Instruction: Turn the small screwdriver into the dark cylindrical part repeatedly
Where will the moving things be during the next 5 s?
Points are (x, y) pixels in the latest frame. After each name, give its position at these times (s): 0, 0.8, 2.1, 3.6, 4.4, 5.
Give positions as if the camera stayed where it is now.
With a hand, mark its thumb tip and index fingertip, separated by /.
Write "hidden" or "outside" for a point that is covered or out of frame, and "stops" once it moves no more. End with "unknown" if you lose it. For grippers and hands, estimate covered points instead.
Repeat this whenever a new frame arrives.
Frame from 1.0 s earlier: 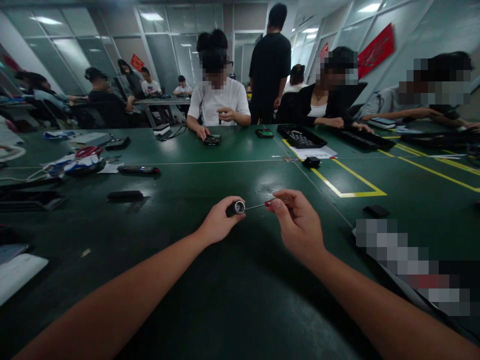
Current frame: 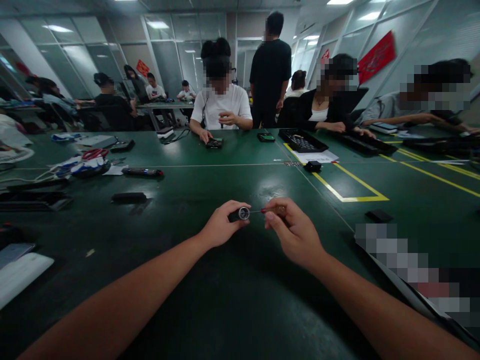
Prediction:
small red-handled screwdriver: (265, 210) (268, 211) (270, 205) (271, 205) (270, 205) (274, 203)
right hand: (267, 212)/(263, 208) (274, 205)/(268, 210) (282, 197)/(274, 200) (280, 196)/(274, 200) (278, 198)/(273, 202) (282, 191)/(279, 199)

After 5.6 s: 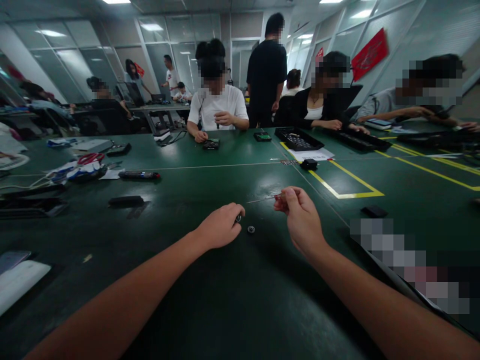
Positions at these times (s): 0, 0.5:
left hand: (238, 223)/(245, 218) (254, 237)/(252, 231)

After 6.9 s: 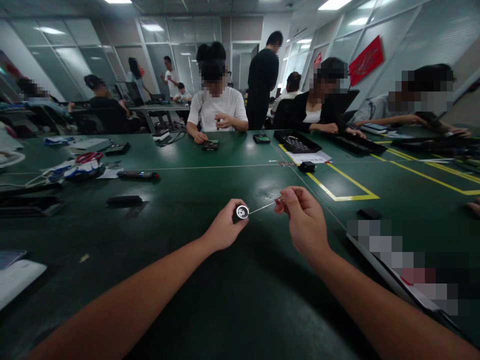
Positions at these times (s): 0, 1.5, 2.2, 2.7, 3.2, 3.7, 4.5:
small red-handled screwdriver: (277, 201) (267, 208) (266, 209) (268, 204) (271, 202) (267, 208) (274, 200)
right hand: (285, 189)/(281, 196) (274, 201)/(267, 201) (272, 201)/(266, 206) (274, 197)/(270, 201) (279, 192)/(275, 197) (276, 196)/(267, 205) (284, 188)/(280, 195)

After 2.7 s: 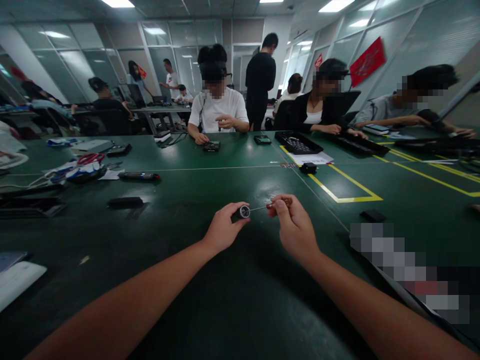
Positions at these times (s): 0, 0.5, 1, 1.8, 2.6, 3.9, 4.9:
right hand: (276, 199)/(271, 203) (281, 193)/(277, 199) (278, 198)/(269, 207) (286, 190)/(281, 197) (278, 198)/(273, 203) (278, 200)/(272, 200) (279, 196)/(271, 204)

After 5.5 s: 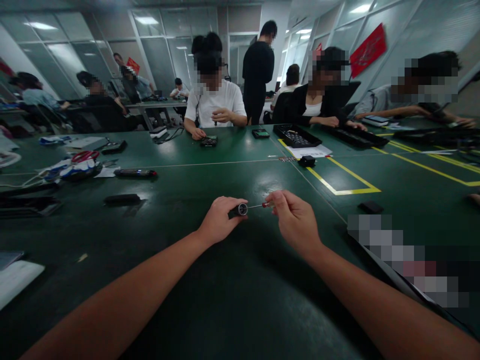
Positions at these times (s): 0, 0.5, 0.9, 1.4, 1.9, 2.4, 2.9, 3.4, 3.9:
small red-handled screwdriver: (265, 205) (264, 203) (273, 197) (269, 196) (268, 199) (267, 201) (268, 200) (271, 196) (273, 195)
dark cylindrical part: (238, 210) (237, 210) (236, 205) (235, 208) (237, 210) (236, 211) (234, 209) (228, 203) hidden
left hand: (245, 216)/(248, 203) (245, 216)/(248, 203) (243, 211)/(246, 197) (243, 212)/(245, 199) (243, 215)/(247, 201) (243, 216)/(247, 203) (240, 213)/(244, 202) (234, 207)/(236, 199) (253, 214)/(251, 208)
right hand: (273, 192)/(264, 202) (271, 194)/(265, 195) (280, 184)/(276, 194) (279, 187)/(273, 193) (274, 193)/(270, 196) (271, 195)/(268, 198) (273, 193)/(270, 196) (278, 191)/(273, 193) (281, 189)/(276, 191)

